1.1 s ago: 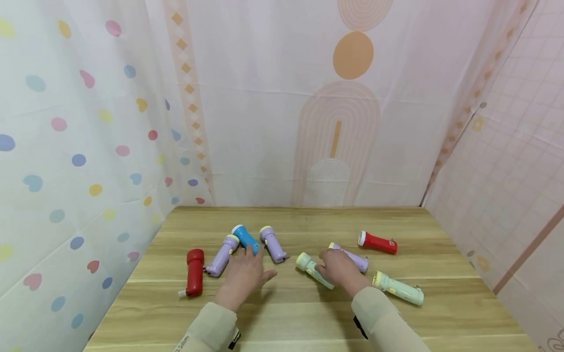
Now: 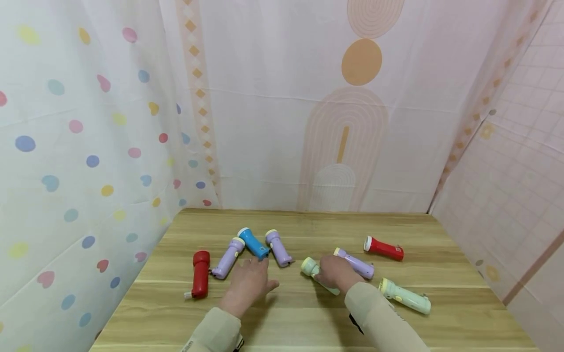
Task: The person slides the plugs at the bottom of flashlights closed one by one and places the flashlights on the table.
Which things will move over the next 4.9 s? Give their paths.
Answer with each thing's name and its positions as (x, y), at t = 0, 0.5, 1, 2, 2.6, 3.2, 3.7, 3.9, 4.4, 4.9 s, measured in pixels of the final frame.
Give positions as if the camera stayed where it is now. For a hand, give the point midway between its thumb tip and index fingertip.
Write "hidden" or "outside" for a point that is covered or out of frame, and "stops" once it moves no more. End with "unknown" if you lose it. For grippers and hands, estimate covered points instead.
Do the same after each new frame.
pale green flashlight: (320, 276) (320, 276) (318, 278) (319, 279) (314, 275) (307, 270) (305, 267) (304, 267) (302, 263) (302, 262)
left hand: (260, 272) (260, 273) (260, 274) (260, 276) (261, 276) (262, 276) (273, 277) (276, 275) (282, 278) (285, 277)
right hand: (307, 275) (307, 276) (305, 278) (303, 278) (298, 273) (290, 266) (286, 263) (285, 263) (283, 260) (281, 259)

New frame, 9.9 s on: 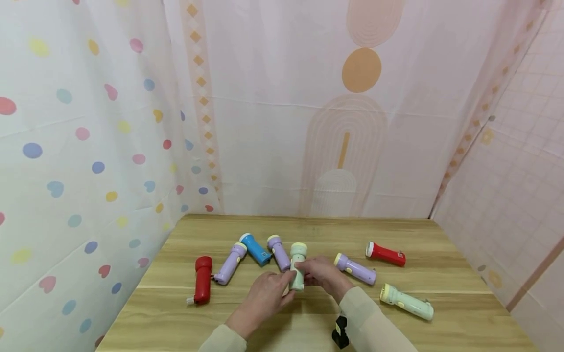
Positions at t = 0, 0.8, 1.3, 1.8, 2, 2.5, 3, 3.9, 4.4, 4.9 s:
pale green flashlight: (298, 266) (297, 268) (298, 275) (303, 282) (305, 283) stops
left hand: (281, 282) (278, 283) (279, 289) (277, 290) (276, 290) (276, 292) (276, 292) (259, 284) (237, 277) (218, 266)
right hand: (281, 267) (280, 268) (282, 274) (289, 279) (290, 280) (291, 281) stops

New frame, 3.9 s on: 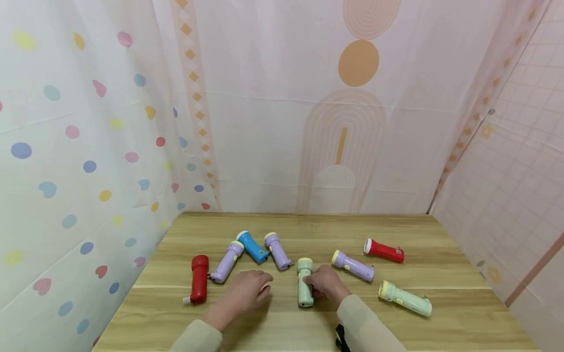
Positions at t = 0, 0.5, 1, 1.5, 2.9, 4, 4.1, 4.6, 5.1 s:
left hand: (257, 283) (234, 276) (215, 265) (199, 258) (189, 266) (186, 272) stops

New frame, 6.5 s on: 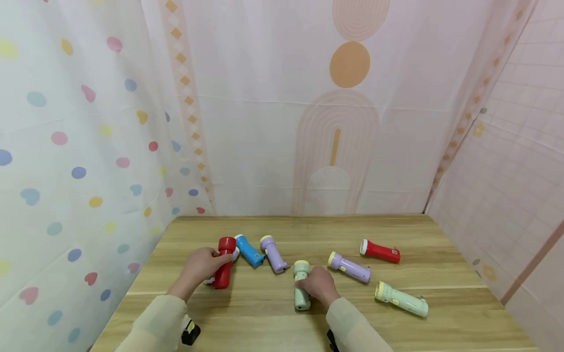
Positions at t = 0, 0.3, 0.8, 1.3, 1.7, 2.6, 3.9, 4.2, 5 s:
all-red flashlight: (224, 262) (232, 260) (233, 258) (237, 259) (240, 257) (252, 258) (264, 256) stops
left hand: (214, 260) (220, 257) (223, 254) (229, 255) (232, 254) (244, 252) (256, 251) (257, 252) (260, 254)
right hand: (288, 284) (288, 285) (288, 284) (289, 284) (288, 284) (287, 285) (261, 274) stops

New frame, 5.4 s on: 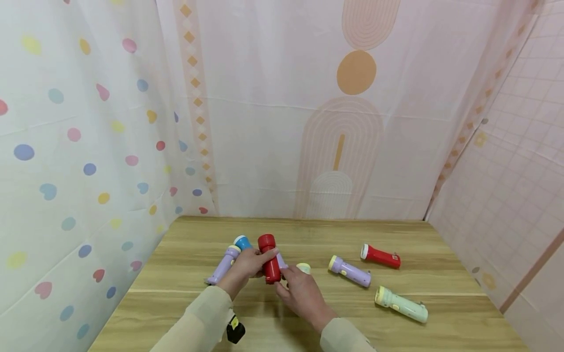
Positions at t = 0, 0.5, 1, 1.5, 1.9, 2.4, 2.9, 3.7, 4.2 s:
all-red flashlight: (270, 258) (271, 258) (272, 258) (276, 259) (278, 260) (279, 266) (282, 275) (287, 284) (285, 282)
left hand: (261, 254) (262, 254) (263, 253) (266, 255) (268, 257) (267, 263) (270, 271) (276, 280) (274, 278)
right hand: (265, 277) (267, 277) (268, 276) (271, 274) (277, 273) (282, 272) (284, 270) (289, 272) (290, 272)

